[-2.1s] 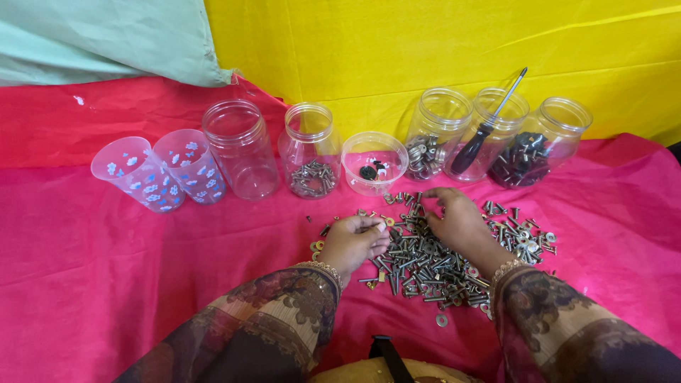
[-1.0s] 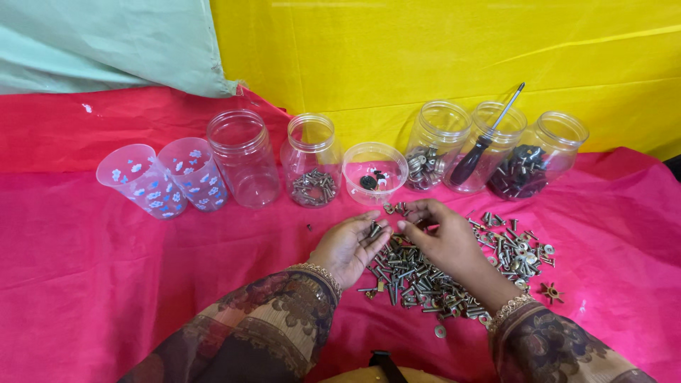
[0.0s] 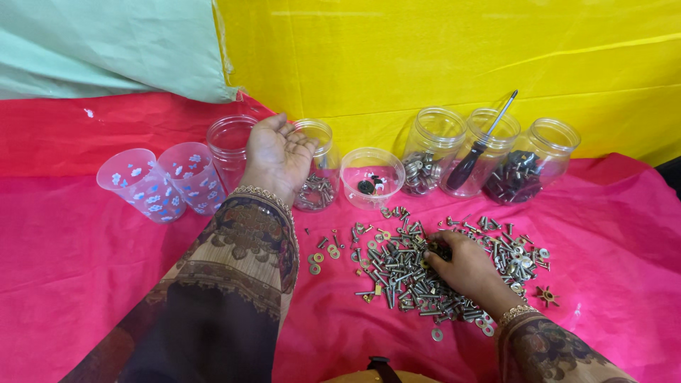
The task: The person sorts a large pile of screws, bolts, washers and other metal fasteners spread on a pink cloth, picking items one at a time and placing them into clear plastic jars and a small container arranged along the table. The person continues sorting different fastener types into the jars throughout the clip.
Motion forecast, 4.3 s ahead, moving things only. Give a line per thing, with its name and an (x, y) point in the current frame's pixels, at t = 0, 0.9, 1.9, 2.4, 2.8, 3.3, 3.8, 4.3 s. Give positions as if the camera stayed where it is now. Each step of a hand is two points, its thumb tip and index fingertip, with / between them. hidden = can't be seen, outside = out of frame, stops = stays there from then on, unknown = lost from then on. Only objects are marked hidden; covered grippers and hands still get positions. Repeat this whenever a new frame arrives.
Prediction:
small bunch of steel screws: hidden hidden (371, 257) (366, 251) (370, 251) (318, 160) (311, 137) hidden
left hand: (280, 114)/(299, 120) (339, 212)/(349, 213) (375, 236)/(380, 233) (356, 228)/(373, 229) (361, 230)/(373, 230) (311, 145)/(312, 137) (279, 108)/(295, 105) (331, 164)/(345, 163)
right hand: (427, 255)/(433, 238) (418, 232)/(417, 224) (394, 236)/(392, 232) (408, 251)/(405, 242) (386, 250)/(387, 234) (415, 254)/(420, 235) (415, 252)/(419, 233) (417, 242)/(422, 226)

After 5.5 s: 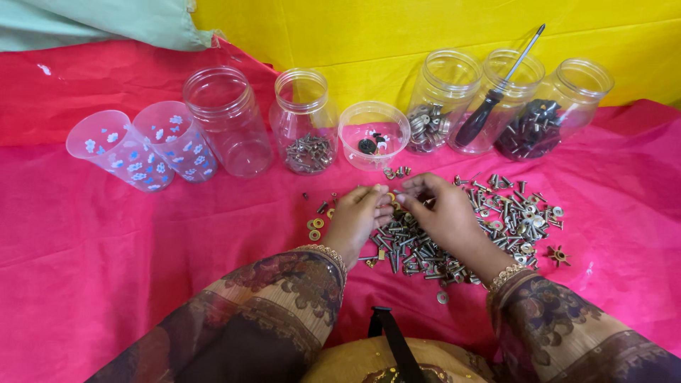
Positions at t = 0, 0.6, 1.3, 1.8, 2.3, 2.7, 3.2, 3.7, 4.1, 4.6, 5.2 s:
small bunch of steel screws: hidden (369, 222) hidden hidden (310, 129) (287, 87) hidden hidden hidden hidden hidden
left hand: (377, 191)/(388, 194) (365, 200)/(379, 201) (364, 194)/(349, 193) (368, 183)/(367, 188) (290, 101)/(314, 108) (231, 55)/(283, 66) (227, 51)/(289, 72) (315, 130)/(339, 135) (381, 234)/(374, 206) (376, 236)/(373, 206) (383, 191)/(386, 192)
right hand: (401, 198)/(408, 186) (411, 199)/(417, 193) (412, 202)/(416, 198) (411, 205)/(415, 202) (409, 210)/(410, 203) (409, 210)/(409, 204) (409, 211)/(410, 204) (439, 209)/(446, 193) (461, 197)/(461, 189) (458, 195)/(463, 188) (409, 191)/(416, 180)

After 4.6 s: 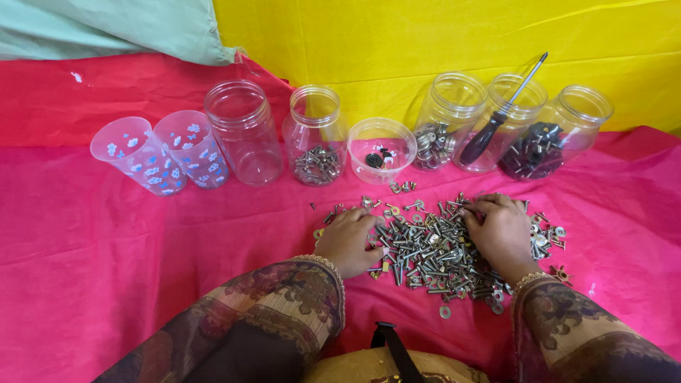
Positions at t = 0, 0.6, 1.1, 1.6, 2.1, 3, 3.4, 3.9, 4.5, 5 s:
pinch of short steel screws: hidden (411, 209) (384, 209) (314, 98) hidden hidden hidden hidden hidden hidden
left hand: (381, 252)/(379, 222) (390, 207)/(393, 208) (375, 208)/(380, 201) (321, 99)/(310, 90) (358, 141)/(352, 134) (329, 108)/(326, 104) (316, 100)/(312, 92) (384, 217)/(379, 212) (399, 224)/(412, 225) (387, 223)/(397, 223)
right hand: (464, 214)/(470, 207) (416, 209)/(423, 198) (467, 209)/(462, 195) (457, 207)/(465, 202) (435, 197)/(439, 190) (432, 240)/(443, 216) (433, 238)/(442, 217) (487, 207)/(485, 197) (413, 229)/(410, 220) (499, 204)/(499, 198)

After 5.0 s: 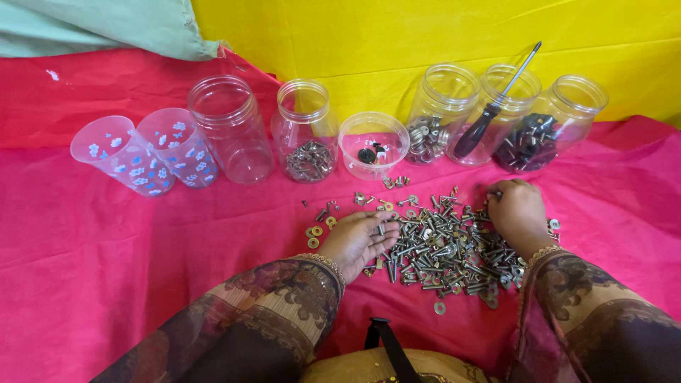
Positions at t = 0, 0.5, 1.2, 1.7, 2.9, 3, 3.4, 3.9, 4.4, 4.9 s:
small bunch of steel bolts: (381, 229) (382, 226) (299, 102) hidden hidden hidden hidden hidden hidden hidden
small bunch of steel bolts: hidden hidden hidden hidden hidden hidden (371, 225) (371, 223) (372, 225) (323, 140)
left hand: (380, 217)/(390, 216) (379, 212)/(390, 215) (277, 78)/(292, 79) (269, 76)/(294, 76) (390, 201)/(395, 205) (386, 204)/(396, 209) (368, 212)/(374, 208) (369, 206)/(380, 206) (370, 214)/(380, 206) (308, 122)/(317, 125)
right hand: (491, 195)/(491, 189) (411, 215)/(409, 203) (411, 236)/(418, 216) (413, 236)/(417, 218) (435, 202)/(445, 188) (405, 218)/(413, 203) (489, 187)/(495, 174) (483, 189)/(490, 181) (389, 219)/(395, 200) (409, 238)/(426, 206)

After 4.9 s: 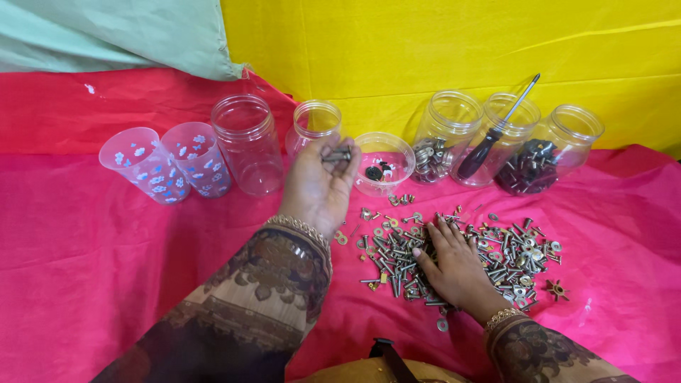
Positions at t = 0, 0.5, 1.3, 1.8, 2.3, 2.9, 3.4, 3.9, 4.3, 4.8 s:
small bunch of steel bolts: (337, 155) (308, 117) hidden hidden hidden hidden hidden hidden hidden hidden
small bunch of steel bolts: hidden hidden hidden hidden (390, 252) (384, 247) (384, 241) (375, 228) (312, 121) hidden
left hand: (325, 138)/(333, 142) (280, 83)/(311, 85) (370, 224)/(365, 218) (388, 219)/(384, 220) (393, 223)/(407, 235) (386, 221)/(399, 228) (384, 217)/(398, 224) (375, 210)/(384, 211) (290, 102)/(305, 103) (272, 83)/(304, 92)
right hand: (417, 253)/(434, 222) (414, 255)/(431, 222) (521, 220)/(530, 212) (487, 215)/(495, 208) (466, 221)/(470, 216) (504, 229)/(503, 220) (479, 211)/(486, 209) (422, 233)/(434, 220) (419, 254)/(437, 224) (420, 254)/(437, 223)

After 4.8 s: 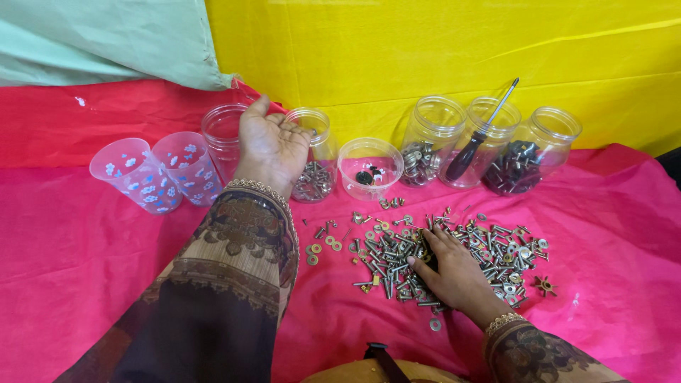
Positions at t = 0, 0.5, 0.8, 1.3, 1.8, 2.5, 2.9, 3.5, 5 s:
small bunch of steel screws: hidden hidden hidden (351, 249) hidden hidden (366, 242) (299, 121) hidden
left hand: (262, 98)/(294, 105) (364, 191)/(366, 191) (376, 264)/(378, 246) (365, 258)/(359, 244) (358, 239)/(361, 227) (356, 219)/(354, 204) (364, 221)/(376, 223) (267, 102)/(285, 100) (362, 254)/(356, 249)
right hand: (413, 261)/(429, 229) (413, 258)/(415, 234) (418, 253)/(417, 242) (389, 249)/(392, 240) (391, 257)/(388, 243) (384, 263)/(383, 252) (381, 225)/(386, 213) (410, 247)/(417, 230) (384, 265)/(386, 258)

